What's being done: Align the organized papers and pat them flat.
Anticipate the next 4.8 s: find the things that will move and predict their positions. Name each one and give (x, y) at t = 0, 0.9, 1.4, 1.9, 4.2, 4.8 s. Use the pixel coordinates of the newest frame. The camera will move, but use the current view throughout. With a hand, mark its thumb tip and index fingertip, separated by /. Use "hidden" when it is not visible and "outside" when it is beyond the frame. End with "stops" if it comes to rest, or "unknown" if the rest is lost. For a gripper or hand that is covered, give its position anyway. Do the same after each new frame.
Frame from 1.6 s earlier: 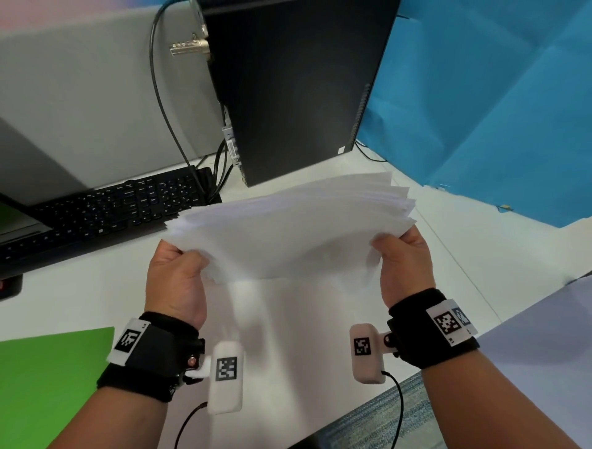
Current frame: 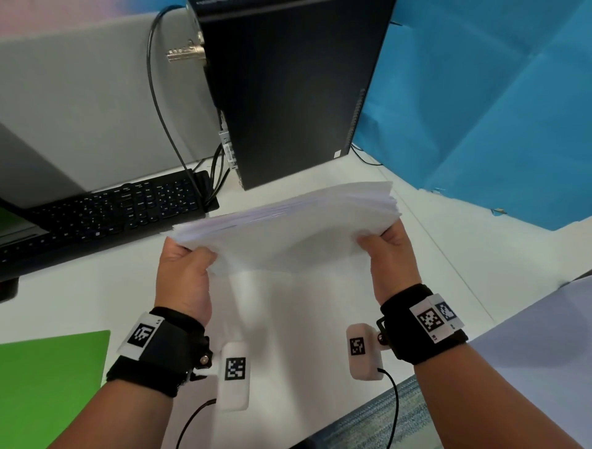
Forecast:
left hand: (211, 259)/(208, 230) (210, 251)/(216, 238) (210, 247)/(209, 220) (208, 242)/(214, 223) (209, 239)/(202, 233) (204, 247)/(213, 225)
right hand: (361, 240)/(360, 212) (362, 240)/(355, 219) (361, 243)/(354, 213) (361, 239)/(355, 226) (360, 237)/(357, 224) (355, 231)/(354, 216)

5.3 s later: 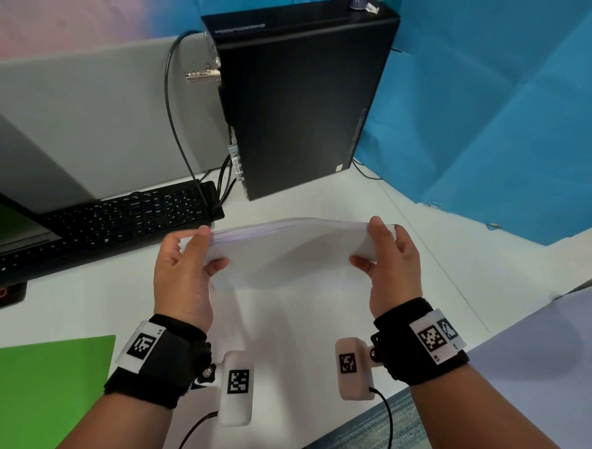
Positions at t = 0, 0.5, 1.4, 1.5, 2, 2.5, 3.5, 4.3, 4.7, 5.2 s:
stack of white papers: (290, 252) (290, 256) (290, 260) (290, 259) (317, 257) (319, 225) (304, 238) (309, 239) (309, 242) (278, 280)
left hand: (204, 228)/(205, 235) (203, 230)/(204, 235) (215, 266)/(216, 264) (209, 265)/(210, 245) (292, 251)/(302, 240) (258, 216)/(259, 220) (223, 212)/(208, 156) (241, 243)/(252, 212) (256, 263)/(262, 236) (222, 284)/(223, 273)
right hand: (377, 216)/(370, 231) (374, 221)/(372, 232) (361, 263)/(358, 253) (359, 265)/(355, 252) (361, 263)/(349, 249) (381, 236)/(390, 223) (379, 227)/(403, 175) (372, 246)/(363, 226) (354, 265)/(348, 243) (318, 299)/(310, 291)

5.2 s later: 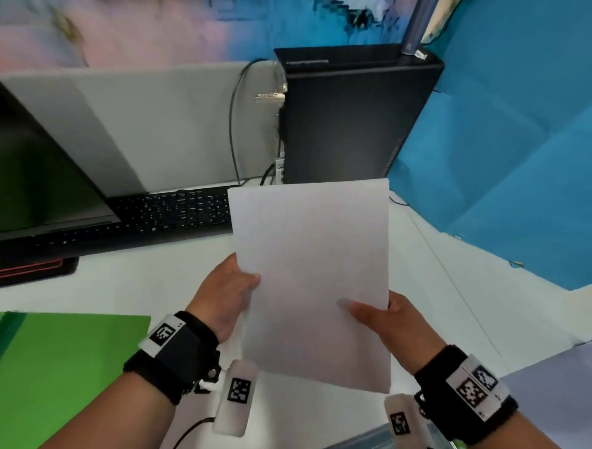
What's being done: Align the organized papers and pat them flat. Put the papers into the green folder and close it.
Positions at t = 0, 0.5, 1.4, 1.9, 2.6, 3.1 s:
stack of white papers: (313, 282) (150, 338) (67, 378) (71, 375) (115, 313) hidden
green folder: (51, 370) outside outside outside outside (51, 388)
left hand: (261, 279)/(263, 269) outside outside outside outside outside
right hand: (348, 304)/(341, 296) (184, 351)/(178, 346) (97, 381)/(97, 371) (90, 374)/(106, 364) (106, 360)/(103, 365) (155, 368)/(157, 373)

